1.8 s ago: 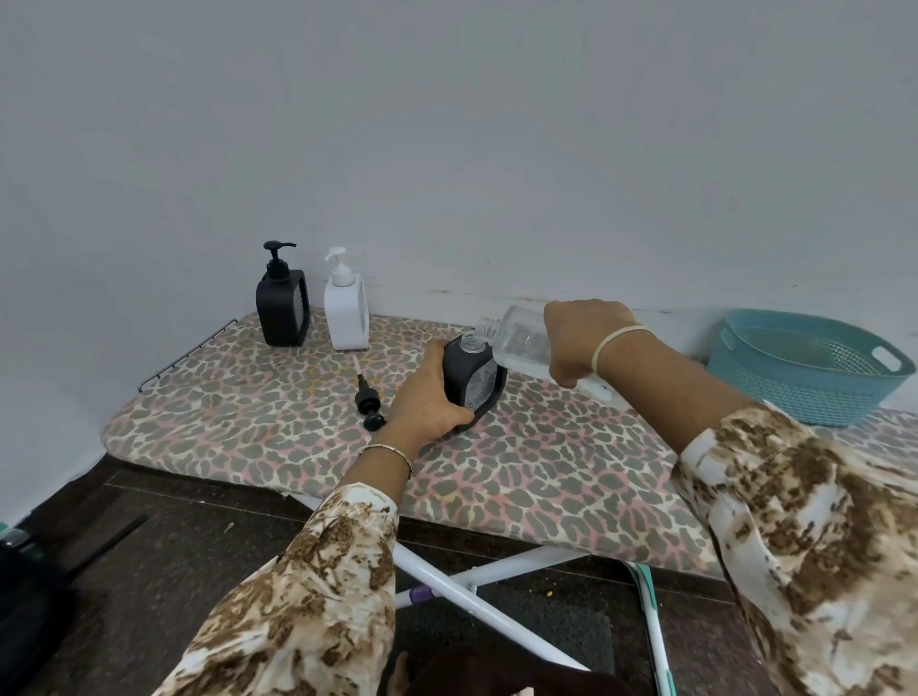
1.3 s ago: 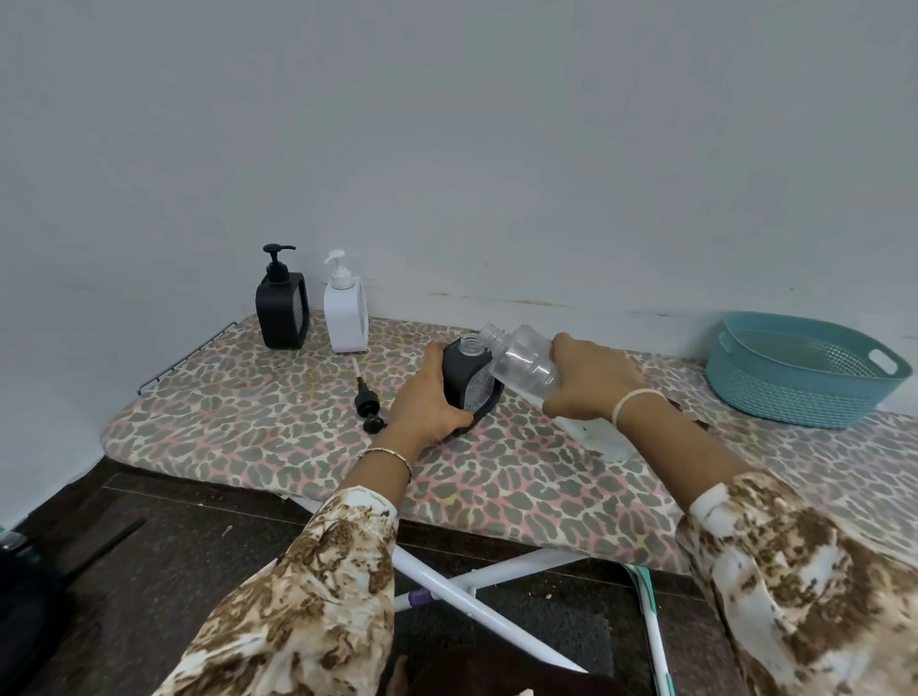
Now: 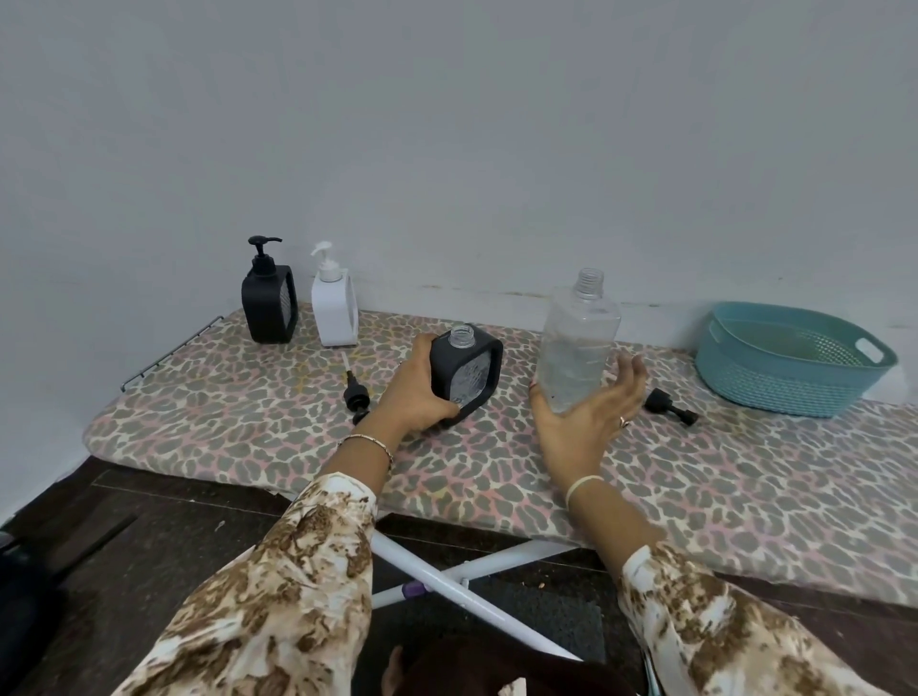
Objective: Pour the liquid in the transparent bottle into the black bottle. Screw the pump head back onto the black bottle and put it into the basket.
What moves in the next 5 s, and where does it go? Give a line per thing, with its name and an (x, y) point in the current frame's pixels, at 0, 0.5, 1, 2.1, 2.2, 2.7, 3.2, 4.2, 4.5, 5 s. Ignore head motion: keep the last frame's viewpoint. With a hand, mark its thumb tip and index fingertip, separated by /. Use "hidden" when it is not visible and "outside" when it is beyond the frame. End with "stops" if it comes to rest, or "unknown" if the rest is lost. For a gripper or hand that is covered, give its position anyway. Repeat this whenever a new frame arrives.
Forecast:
black pump head: (356, 396) (356, 396) (356, 396) (408, 252) (411, 252) (431, 248) (452, 302) (453, 319) stops
left hand: (459, 409)/(442, 345) (430, 409)/(439, 334) (384, 396)/(403, 327) (429, 256)/(423, 236) (431, 255)/(426, 233) (446, 253)/(438, 228) (462, 318)/(460, 295) (478, 336)/(448, 306) (480, 329)/(449, 298) (487, 333)/(455, 317)
right hand: (534, 384)/(623, 357) (455, 410)/(511, 358) (452, 397)/(489, 366) stops

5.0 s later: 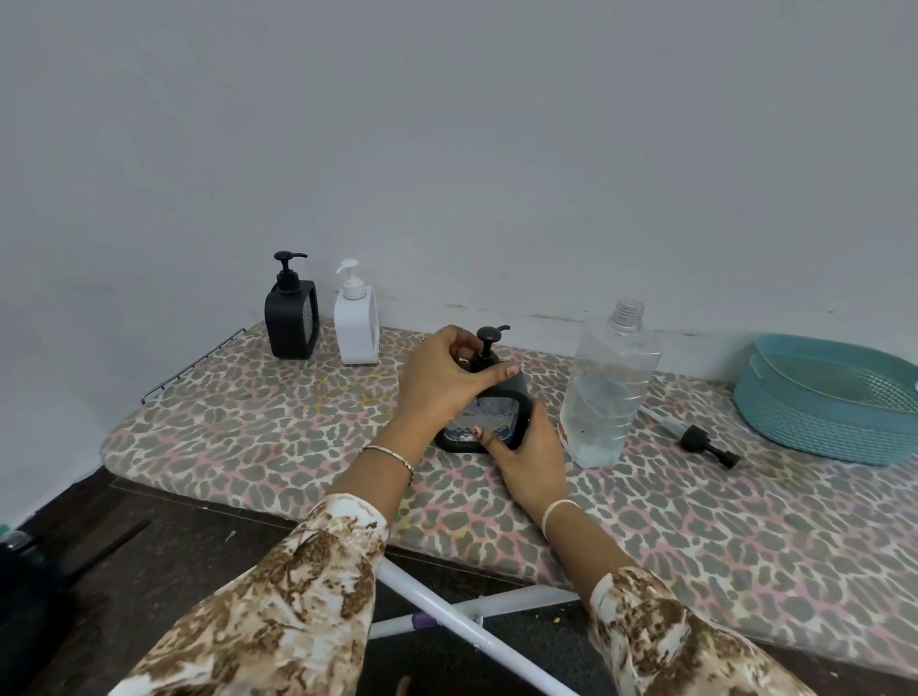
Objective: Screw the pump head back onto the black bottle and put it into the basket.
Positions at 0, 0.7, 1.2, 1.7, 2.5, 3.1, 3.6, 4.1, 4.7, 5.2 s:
black dispenser bottle: (485, 410) (481, 410) (482, 411) (492, 409) (491, 414) (559, 436) (732, 420) (860, 346) (845, 380) (830, 397)
black pump head: (486, 352) (486, 353) (478, 349) (490, 355) (479, 357) (577, 377) (836, 355) outside outside (916, 356)
left hand: (517, 363)/(482, 344) (500, 373)/(486, 351) (508, 362)/(473, 349) (512, 357)/(486, 354) (507, 362)/(479, 360) (613, 378)/(566, 387) (835, 374)/(802, 335) (821, 399)/(827, 378) (812, 398)/(810, 385) (808, 400)/(813, 383)
right hand: (478, 429)/(510, 401) (479, 429)/(510, 401) (482, 422)/(523, 386) (438, 423)/(494, 379) (448, 435)/(478, 396) (559, 451)/(586, 417) (802, 422)/(825, 382) outside (889, 350)/outside (880, 376)/outside

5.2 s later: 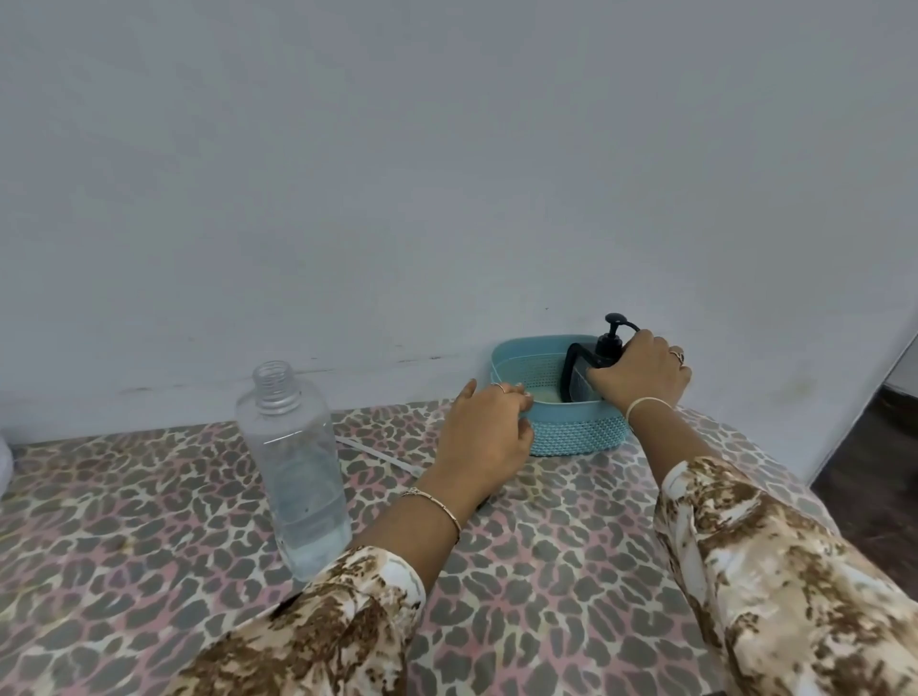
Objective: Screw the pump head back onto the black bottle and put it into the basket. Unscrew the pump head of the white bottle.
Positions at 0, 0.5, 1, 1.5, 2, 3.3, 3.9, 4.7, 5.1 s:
black dispenser bottle: (585, 376) (588, 372) (598, 356) stops
white dispenser bottle: (4, 466) (4, 466) (4, 466) (4, 466) (4, 466) (71, 478) (132, 547) (138, 561) (145, 559)
white pump head: outside outside outside outside outside outside outside (16, 526) (24, 518)
left hand: (528, 413)/(534, 390) (525, 437)/(531, 385) (484, 499)/(489, 436) (116, 674)/(125, 613) outside outside outside (28, 599)/(5, 563) (42, 599)/(20, 542)
right hand: (591, 364)/(633, 349) (590, 364)/(633, 364) (518, 455)/(531, 420) (246, 609)/(249, 555) (17, 669)/(32, 621) (75, 541)/(83, 502) outside/(78, 510) outside/(32, 512) outside/(28, 511)

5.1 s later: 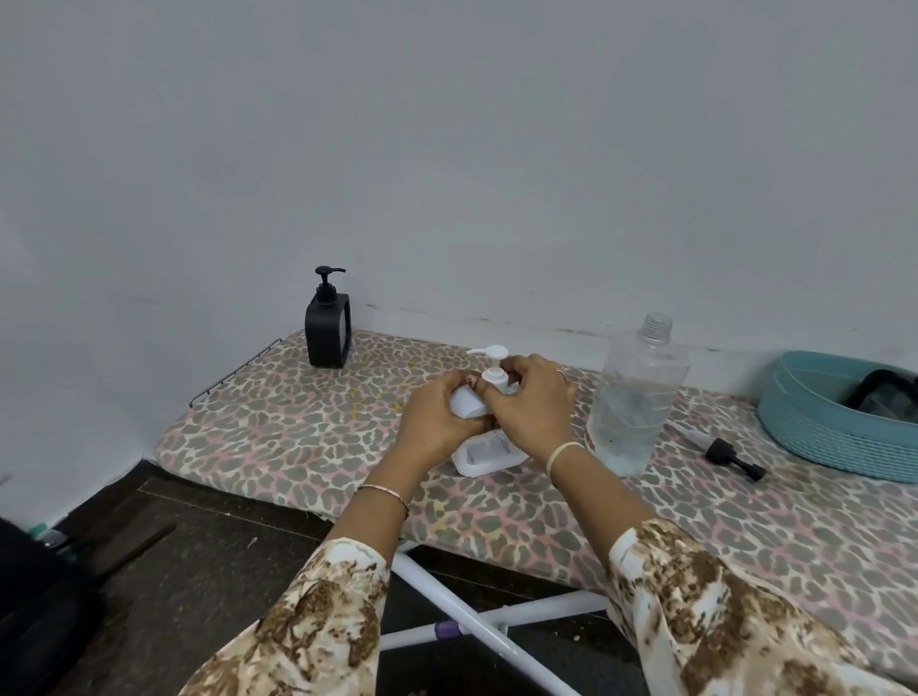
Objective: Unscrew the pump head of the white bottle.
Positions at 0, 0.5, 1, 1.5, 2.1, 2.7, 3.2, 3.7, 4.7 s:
white dispenser bottle: (489, 428) (493, 430) (492, 429) (492, 429) (492, 428) (495, 427) (498, 426) (511, 431) (530, 434)
white pump head: (495, 370) (495, 371) (491, 372) (494, 370) (494, 369) (505, 352) (594, 329) (816, 416) (711, 469)
left hand: (498, 417)/(483, 384) (502, 423)/(489, 380) (501, 422)/(479, 381) (503, 418)/(480, 384) (506, 420)/(480, 383) (507, 421)/(479, 383) (505, 420)/(478, 386) (511, 421)/(489, 387) (534, 432)/(506, 389)
right hand: (476, 373)/(492, 368) (487, 388)/(482, 370) (483, 392)/(496, 358) (470, 383)/(505, 349) (475, 385)/(496, 358) (488, 367)/(500, 354) (577, 335)/(597, 314) (790, 414)/(825, 409) (700, 469)/(724, 456)

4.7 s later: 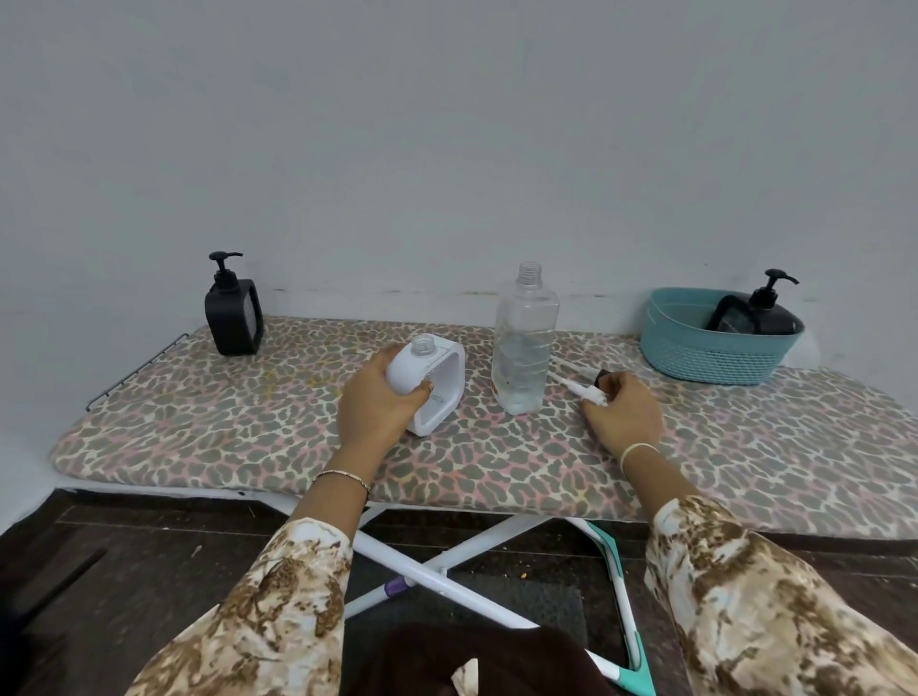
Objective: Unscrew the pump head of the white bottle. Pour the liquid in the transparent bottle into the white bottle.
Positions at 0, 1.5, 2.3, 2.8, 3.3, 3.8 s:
transparent plastic bottle: (524, 342) (475, 339) (474, 345) (474, 342) (473, 336) (471, 333)
white dispenser bottle: (429, 383) (399, 374) (404, 374) stops
left hand: (433, 381)/(405, 347) (410, 375)/(380, 341) (409, 375)/(385, 334) stops
right hand: (584, 395)/(604, 382) (471, 362)/(476, 315) (491, 363)/(480, 326) (494, 358)/(481, 320) (494, 346)/(479, 312) (496, 338)/(482, 316)

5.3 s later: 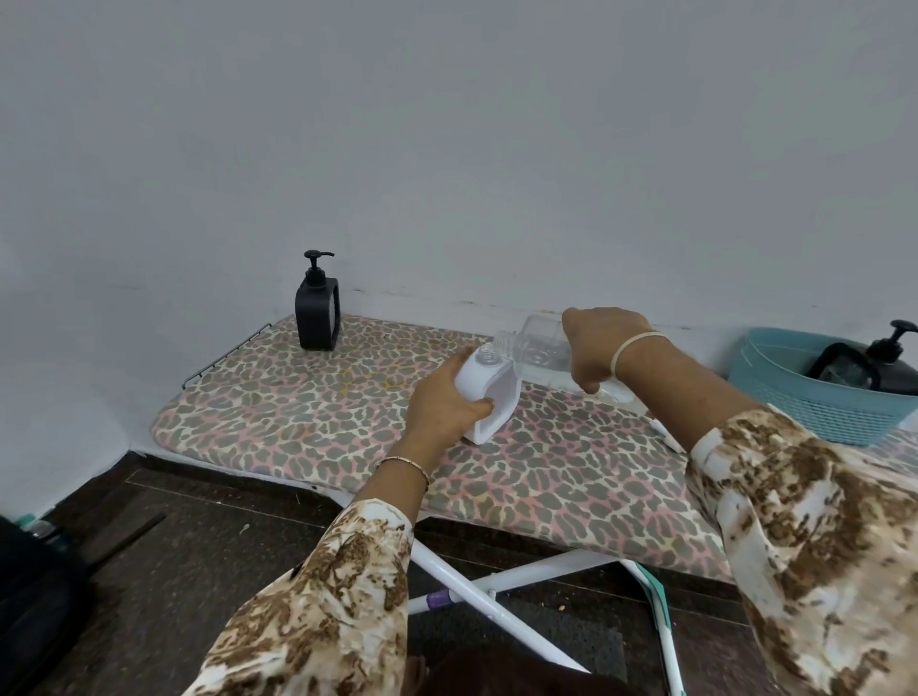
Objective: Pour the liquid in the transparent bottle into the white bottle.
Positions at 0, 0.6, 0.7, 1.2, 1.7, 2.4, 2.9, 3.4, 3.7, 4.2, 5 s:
left hand: (492, 399)/(470, 344) (492, 400)/(475, 344) (492, 400)/(475, 344) (486, 423)/(474, 346) stops

